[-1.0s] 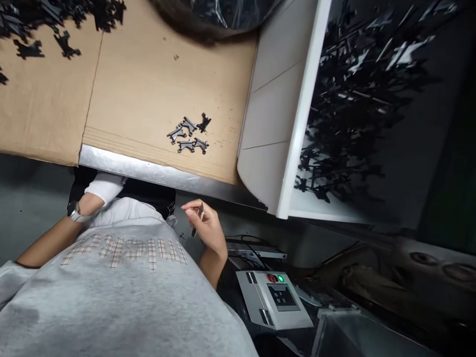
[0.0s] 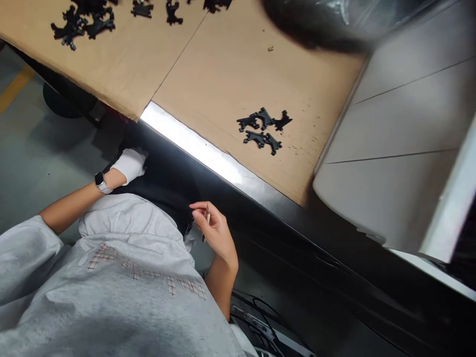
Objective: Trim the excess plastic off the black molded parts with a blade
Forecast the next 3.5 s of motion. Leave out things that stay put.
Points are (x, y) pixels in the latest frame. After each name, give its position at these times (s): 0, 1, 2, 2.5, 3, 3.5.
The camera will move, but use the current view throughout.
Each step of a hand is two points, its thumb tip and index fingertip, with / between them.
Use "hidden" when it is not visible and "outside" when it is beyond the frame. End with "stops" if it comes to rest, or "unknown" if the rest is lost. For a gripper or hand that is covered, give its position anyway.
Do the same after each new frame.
metal trimming blade: (206, 224) (250, 235) hidden (331, 81) (293, 103) (346, 173)
black molded plastic part: hidden (227, 199) (249, 145) (252, 91) (248, 101) hidden
left hand: (151, 168)/(151, 158) (221, 183)/(213, 187) (240, 128)/(215, 148) (251, 67)/(227, 103) (242, 84)/(225, 109) (256, 125)/(243, 134)
right hand: (188, 207)/(188, 209) (223, 205)/(226, 205) unknown

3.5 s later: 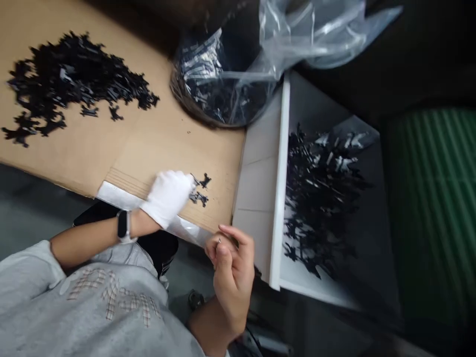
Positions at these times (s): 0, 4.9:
metal trimming blade: (225, 241) (203, 226)
black molded plastic part: (115, 113) (175, 211)
left hand: (190, 185)/(184, 188) (169, 207)/(157, 218)
right hand: (223, 239)/(219, 230) (212, 225)/(187, 192)

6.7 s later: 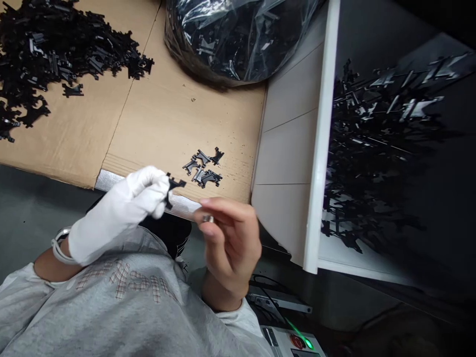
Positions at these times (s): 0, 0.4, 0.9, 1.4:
metal trimming blade: (207, 218) (246, 229) (231, 213) (214, 222)
black molded plastic part: (173, 186) (204, 152) hidden hidden
black molded plastic part: (72, 90) (72, 90) (74, 96) (113, 120)
left hand: (169, 188)/(158, 203) (209, 168)/(199, 169) (77, 103)/(81, 100) (123, 129)/(121, 139)
right hand: (196, 220)/(202, 200) (246, 220)/(241, 214) (229, 210)/(226, 203) (218, 197)/(201, 196)

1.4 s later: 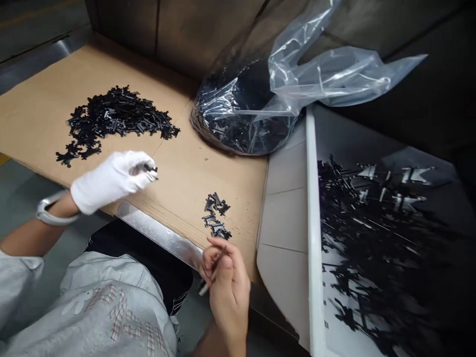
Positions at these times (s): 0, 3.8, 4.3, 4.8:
metal trimming blade: (213, 271) (226, 289) (222, 278) (224, 278)
black molded plastic part: (150, 170) (213, 301) (204, 292) (193, 273)
right hand: (219, 245)/(204, 242) (178, 284)/(186, 262) (176, 273)/(183, 260) (186, 261)/(191, 267)

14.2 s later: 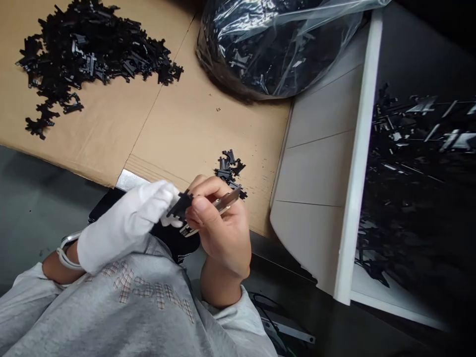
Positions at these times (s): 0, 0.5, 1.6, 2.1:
metal trimming blade: (216, 209) (215, 198) (208, 226) (203, 232)
black molded plastic part: (181, 206) (181, 186) (186, 211) (179, 204)
left hand: (176, 188)/(174, 212) (190, 190)/(165, 202) (185, 213)/(164, 222) (180, 200)/(157, 212)
right hand: (186, 195)/(191, 214) (242, 195)/(192, 173) (185, 232)/(182, 201) (186, 231)/(190, 201)

